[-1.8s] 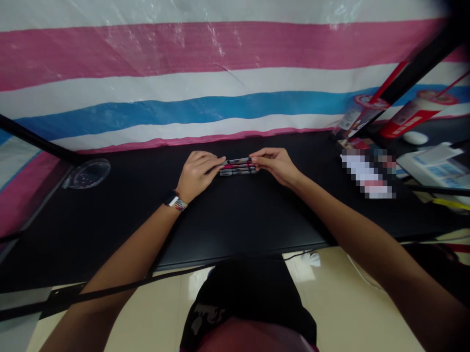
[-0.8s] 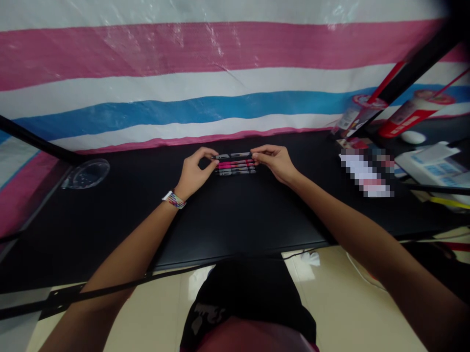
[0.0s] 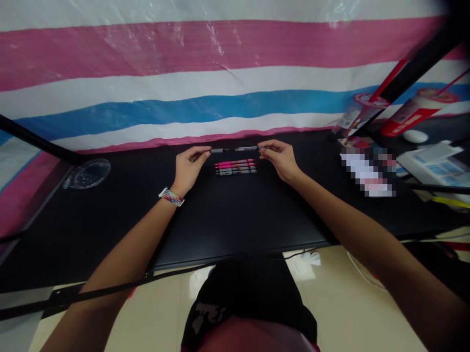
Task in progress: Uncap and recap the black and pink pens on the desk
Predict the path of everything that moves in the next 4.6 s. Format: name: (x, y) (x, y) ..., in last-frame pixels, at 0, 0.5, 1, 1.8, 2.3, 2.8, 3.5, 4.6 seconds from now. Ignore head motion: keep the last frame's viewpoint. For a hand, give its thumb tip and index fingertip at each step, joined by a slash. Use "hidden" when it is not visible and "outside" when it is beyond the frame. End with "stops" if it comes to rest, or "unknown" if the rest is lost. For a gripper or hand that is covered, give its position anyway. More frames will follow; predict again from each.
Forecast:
left hand: (210, 153)/(211, 149) (209, 153)/(208, 151) (210, 153)/(208, 151) (218, 157)/(217, 151) (220, 158)/(215, 144) (218, 157)/(219, 155) stops
right hand: (258, 150)/(259, 147) (261, 149)/(262, 145) (263, 148)/(263, 145) (254, 156)/(253, 151) (252, 156)/(252, 152) (253, 156)/(253, 151) (254, 155)/(255, 153) (260, 147)/(247, 146)

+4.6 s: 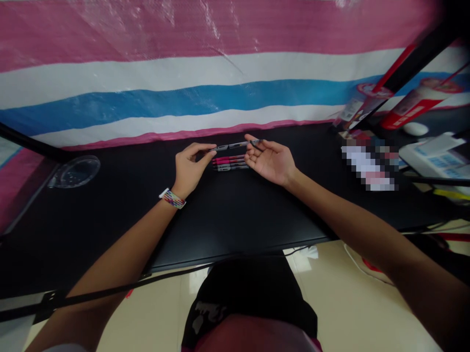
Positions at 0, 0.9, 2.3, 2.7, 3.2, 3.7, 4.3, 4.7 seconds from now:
black pen: (235, 146) (236, 145) (234, 154) (234, 154) (233, 158) (238, 162) stops
black pen: (234, 169) (234, 169) (234, 169) (234, 169) (235, 173) (238, 178) (236, 184) (235, 168)
pink pen: (232, 162) (232, 162) (232, 162) (232, 162) (234, 166) (239, 169) (235, 170) (235, 170)
pink pen: (231, 158) (231, 158) (231, 158) (231, 158) (234, 162) (238, 166) (234, 166) (234, 166)
left hand: (217, 151)/(216, 147) (219, 153)/(219, 149) (212, 154)/(219, 154) (206, 142)/(208, 136) (211, 150)/(221, 139) (221, 159)/(229, 152) (216, 154)/(221, 154) (233, 170)/(232, 170)
right hand: (259, 140)/(246, 140) (260, 135)/(252, 136) (253, 151)/(244, 152) (255, 144)/(248, 132) (251, 153)/(243, 141) (254, 159)/(243, 146) (238, 188)/(232, 187) (238, 173)/(236, 169)

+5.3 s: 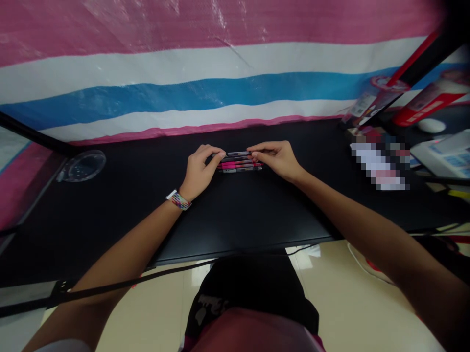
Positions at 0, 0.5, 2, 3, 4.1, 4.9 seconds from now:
black pen: (237, 154) (237, 150) (238, 140) (237, 149) stops
left hand: (225, 153)/(226, 157) (225, 150)/(224, 154) (211, 145)/(210, 142) (216, 147)/(217, 160) (221, 153)/(222, 149) (221, 151)/(222, 147)
right hand: (249, 155)/(248, 150) (251, 151)/(249, 145) (262, 141)/(260, 137) (255, 149)/(253, 143) (253, 148)/(251, 144) (261, 143)/(253, 138)

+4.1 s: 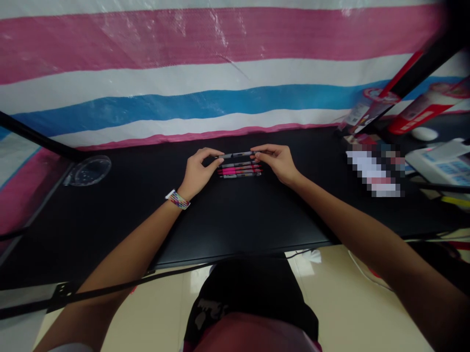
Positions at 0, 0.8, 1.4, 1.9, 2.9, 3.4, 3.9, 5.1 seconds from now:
right hand: (253, 155)/(251, 151) (260, 151)/(253, 145) (262, 145)/(250, 145) (265, 141)/(252, 143) (256, 150)/(252, 147) (260, 142)/(253, 148) (254, 147)/(251, 149) (257, 159)/(250, 160)

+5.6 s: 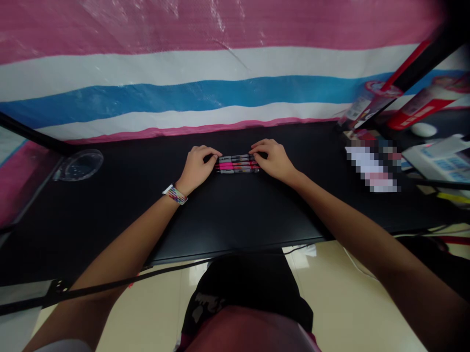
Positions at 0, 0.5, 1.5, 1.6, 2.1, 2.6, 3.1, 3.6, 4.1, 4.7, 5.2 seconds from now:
black pen: (238, 172) (238, 172) (235, 158) (235, 156) (236, 152) (233, 151) (235, 148) (234, 146) (238, 141) (236, 149) (235, 149)
left hand: (216, 156)/(222, 157) (211, 155)/(221, 157) (228, 160)/(229, 158) (225, 158)/(227, 155) (222, 155)/(224, 157) (216, 148)/(217, 156) (217, 150)/(214, 155) (212, 145)/(212, 153) (210, 146)/(212, 143) (216, 150)/(214, 158) (218, 150)/(216, 136)
right hand: (255, 155)/(248, 157) (244, 170)/(241, 174) (246, 156)/(243, 157) (251, 148)/(246, 153) (251, 150)/(250, 147) (252, 149)/(251, 145) (253, 147)/(252, 144) (255, 147)/(254, 142) (262, 140)/(262, 137) (253, 149)/(253, 144) (252, 150)/(251, 145)

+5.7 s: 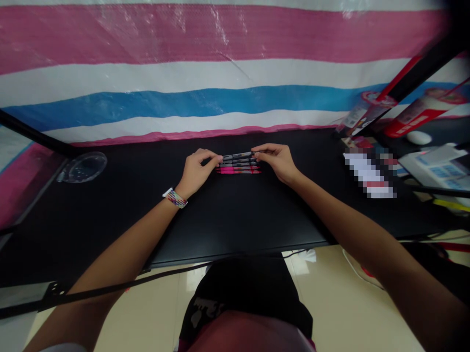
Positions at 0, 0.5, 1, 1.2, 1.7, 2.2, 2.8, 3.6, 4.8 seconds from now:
pink pen: (239, 172) (239, 172) (239, 172) (239, 172) (239, 172) (239, 172) (239, 172) (239, 172) (238, 186)
left hand: (222, 157)/(221, 163) (221, 156)/(220, 154) (221, 156)/(221, 154) (222, 156)/(221, 154) (222, 156)/(221, 154) (222, 157)/(221, 154) (219, 157)/(221, 155) (216, 149)/(218, 141) (217, 151)/(220, 144)
right hand: (253, 156)/(253, 151) (264, 146)/(248, 145) (261, 149)/(252, 144) (262, 146)/(252, 143) (262, 148)/(255, 144) (263, 147)/(257, 145) (254, 154)/(250, 155) (260, 146)/(254, 141) (239, 190)/(237, 188)

